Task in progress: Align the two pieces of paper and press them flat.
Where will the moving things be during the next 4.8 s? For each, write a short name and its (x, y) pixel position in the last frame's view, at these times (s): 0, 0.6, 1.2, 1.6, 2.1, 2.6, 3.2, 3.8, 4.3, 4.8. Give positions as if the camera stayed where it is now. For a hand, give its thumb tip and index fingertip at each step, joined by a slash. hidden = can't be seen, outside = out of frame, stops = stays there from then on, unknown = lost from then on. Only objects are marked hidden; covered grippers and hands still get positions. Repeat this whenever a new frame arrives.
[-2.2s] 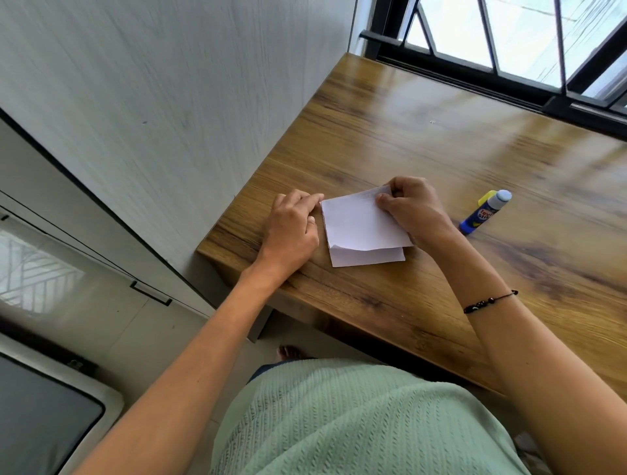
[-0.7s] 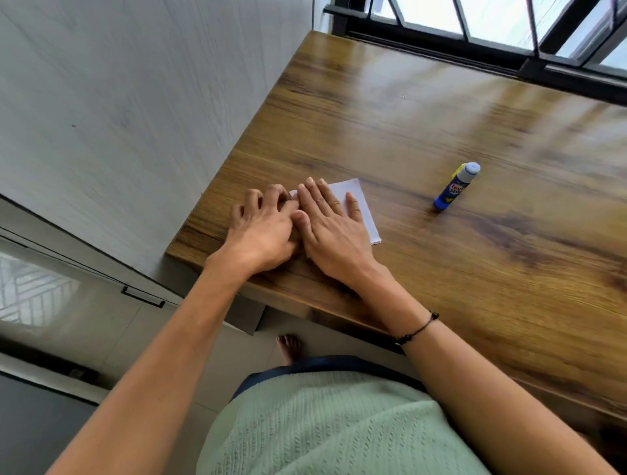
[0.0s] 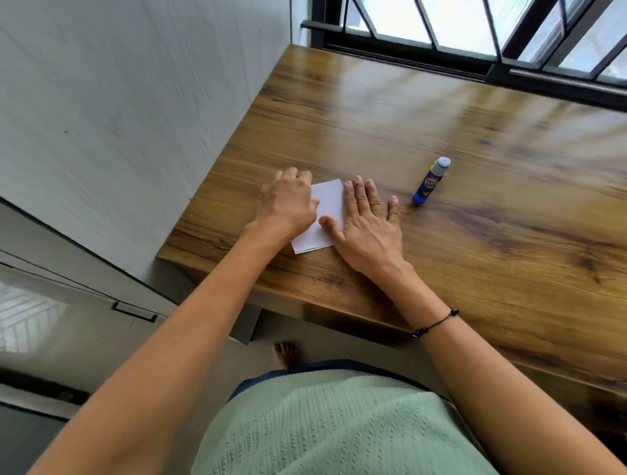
white square paper sheets: (321, 215) (324, 221) (311, 191) (322, 189) (308, 156) (351, 157) (349, 161) (370, 152) (350, 131) (355, 183)
left hand: (316, 192)/(305, 176) (332, 193)/(331, 191) (300, 136)/(300, 152) (341, 144)/(337, 146) (295, 105)/(296, 121) (355, 118)/(351, 128) (319, 120)/(320, 120) (361, 100)/(362, 106) (314, 87)/(319, 98) (318, 164)/(325, 136)
right hand: (325, 213)/(351, 179) (348, 197)/(349, 192) (353, 179)/(348, 190) (343, 141)/(342, 150) (355, 163)/(349, 171) (364, 111)/(362, 118) (379, 138)/(376, 152) (375, 113)/(382, 128) (387, 124)/(383, 138) (391, 151)/(385, 156)

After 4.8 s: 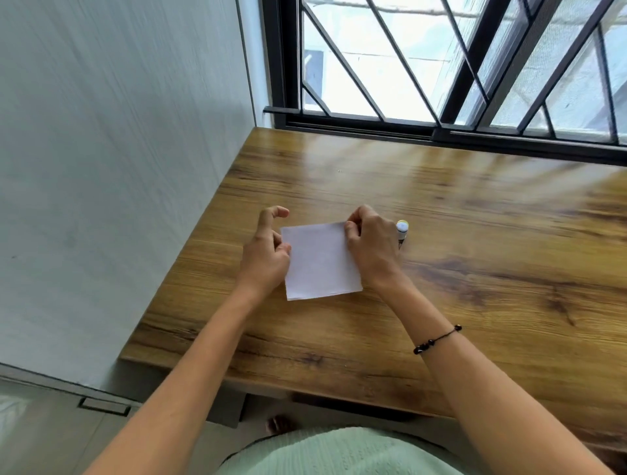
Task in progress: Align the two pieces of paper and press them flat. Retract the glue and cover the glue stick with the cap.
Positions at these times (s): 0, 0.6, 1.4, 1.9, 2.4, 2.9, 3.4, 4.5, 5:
white square paper sheets: (319, 260) (312, 275) (328, 269) stops
blue glue stick: (401, 236) (401, 236) (401, 236) (394, 229) (392, 199) (398, 187) (383, 182) (364, 188) (369, 187)
left hand: (285, 239)/(289, 213) (299, 272)/(295, 266) (329, 246)/(334, 222) (397, 242)/(396, 233) (390, 214)/(394, 216) (389, 209)/(389, 211) (381, 210)/(381, 209) (370, 216)/(368, 217) (375, 218)/(373, 221)
right hand: (353, 220)/(349, 224) (322, 264)/(323, 240) (382, 260)/(388, 248) (398, 254)/(392, 237) (403, 229)/(366, 250) (389, 227)/(367, 232) (378, 230)/(359, 234) (366, 235)/(357, 231) (372, 235)/(358, 235)

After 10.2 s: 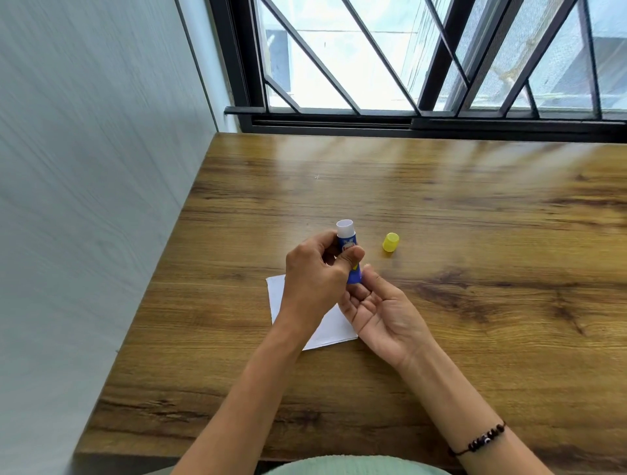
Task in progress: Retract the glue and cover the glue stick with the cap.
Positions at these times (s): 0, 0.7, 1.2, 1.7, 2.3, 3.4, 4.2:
blue glue stick: (350, 252) (349, 251) (351, 253) (350, 253) (352, 252) (328, 253) (332, 252)
yellow glue stick cap: (391, 242) (391, 242) (391, 242) (391, 242) (391, 242) (388, 241) (366, 233)
left hand: (360, 245)/(356, 247) (361, 244)/(356, 250) (362, 245)/(359, 250) (362, 245)/(357, 250) (364, 246)/(360, 248) (342, 249)/(339, 249) (351, 252)/(354, 256)
right hand: (358, 262)/(341, 262) (361, 264)/(338, 271) (362, 263)/(338, 270) (362, 262)/(339, 267) (363, 261)/(339, 264) (390, 241)/(377, 229) (364, 238)/(352, 222)

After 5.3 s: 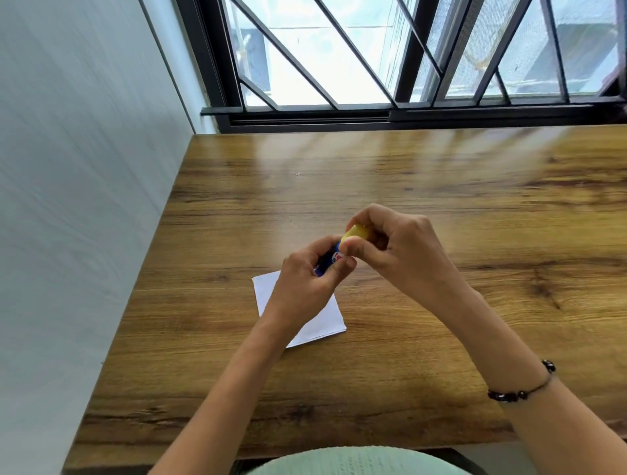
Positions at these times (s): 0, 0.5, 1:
blue glue stick: (330, 257) (357, 246) (358, 248)
left hand: (360, 255)/(363, 255) (361, 243)/(358, 240) (361, 248)/(357, 240)
right hand: (336, 242)/(349, 231) (350, 236)/(355, 224) (352, 238)/(358, 224)

